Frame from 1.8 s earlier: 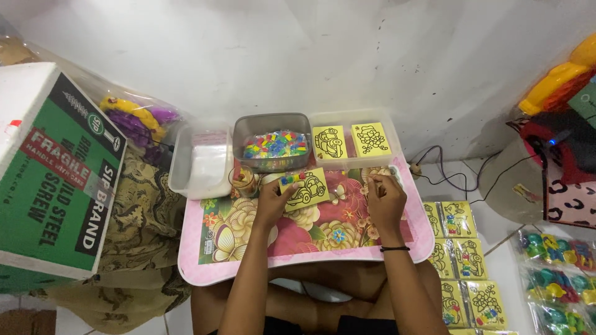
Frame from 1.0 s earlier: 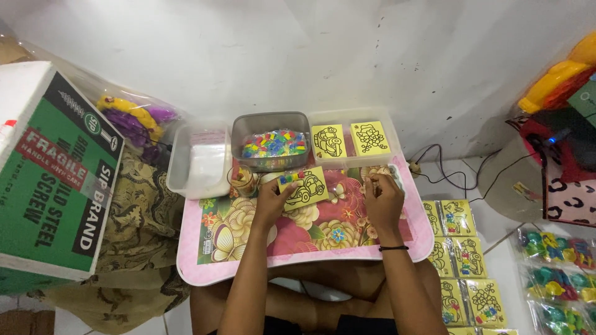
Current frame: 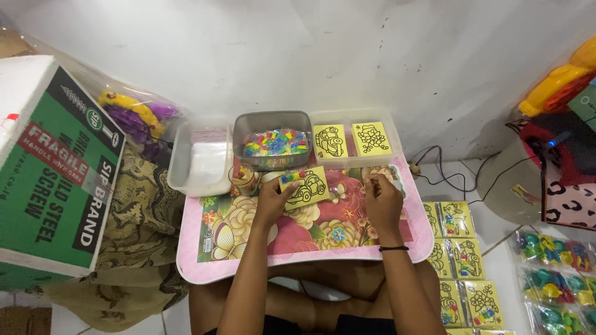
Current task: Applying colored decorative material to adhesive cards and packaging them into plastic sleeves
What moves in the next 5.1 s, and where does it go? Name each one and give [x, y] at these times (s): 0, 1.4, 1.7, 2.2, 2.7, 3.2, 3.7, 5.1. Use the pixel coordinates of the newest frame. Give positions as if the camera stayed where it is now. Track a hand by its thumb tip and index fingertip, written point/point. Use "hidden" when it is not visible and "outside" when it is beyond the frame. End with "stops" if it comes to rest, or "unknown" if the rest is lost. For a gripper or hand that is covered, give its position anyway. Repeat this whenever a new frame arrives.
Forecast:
yellow car picture card with colored sand packets: [306, 187] [304, 191] [305, 192] [310, 192] [310, 191] [305, 187] [306, 186] [317, 203]
clear plastic sleeve: [375, 180] [351, 190] [344, 188] [342, 192] [342, 192] [341, 186] [328, 184] [317, 198]
left hand: [298, 183]/[299, 178] [298, 186]/[298, 184] [299, 187]/[300, 185] [302, 186]/[304, 185] [311, 198]/[305, 185] [307, 195]/[300, 182] [308, 194]/[300, 180] [299, 185]/[286, 162]
right hand: [366, 182]/[368, 182] [345, 194]/[342, 184] [335, 188]/[337, 182] [320, 197]/[322, 191] [320, 199]/[322, 193] [328, 189]/[330, 183] [347, 179]/[329, 175] [331, 188]/[340, 158]

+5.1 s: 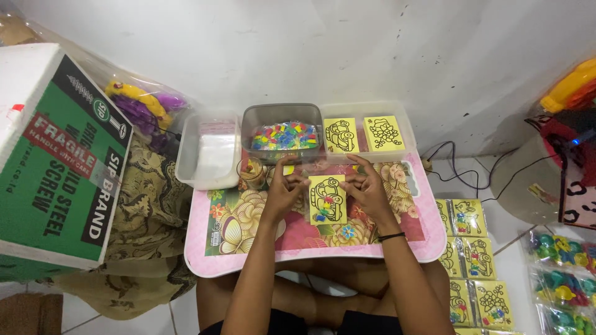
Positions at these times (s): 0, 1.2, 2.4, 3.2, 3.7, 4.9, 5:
yellow car picture card with colored sand packets: [327, 200] [324, 200] [325, 196] [328, 196] [328, 197] [459, 227] [504, 246]
clear plastic sleeve: [327, 195] [324, 195] [325, 194] [327, 193] [327, 195] [459, 227] [504, 246]
left hand: [308, 181]/[296, 157] [309, 182]/[309, 168] [309, 180]/[309, 175] [307, 177]/[310, 178] [311, 179]/[310, 182] [298, 175]/[302, 181] [299, 176]/[304, 181]
right hand: [341, 185]/[351, 154] [342, 184]/[345, 164] [338, 187]/[344, 165] [342, 181]/[346, 167] [343, 179]/[346, 166] [483, 219]/[483, 214] [533, 242]/[534, 238]

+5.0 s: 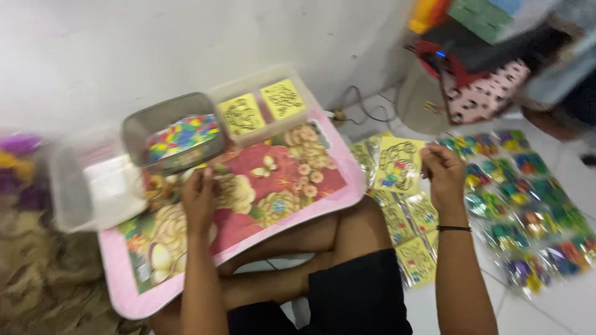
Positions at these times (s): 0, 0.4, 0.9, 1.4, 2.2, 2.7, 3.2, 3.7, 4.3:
yellow car picture card with colored sand packets: [399, 166] [479, 198] [467, 229] [452, 206] [441, 201] [441, 201] [423, 201] stops
clear plastic sleeve: [399, 166] [479, 198] [467, 229] [452, 206] [441, 201] [441, 201] [423, 201] stops
left hand: [208, 172]/[216, 175] [214, 172]/[222, 175] [218, 171]/[223, 181] [216, 172]/[222, 177] [215, 171]/[221, 180] [215, 171]/[221, 181] [215, 173]/[221, 178] [211, 177]/[219, 180] [223, 191]/[224, 177]
right hand: [425, 152]/[425, 148] [493, 192]/[493, 191] [465, 223]/[462, 225] [449, 200]/[447, 203] [411, 216]/[422, 199] [411, 215]/[420, 199] [415, 201]/[423, 185] [267, 193]/[260, 171] [242, 183]/[239, 167]

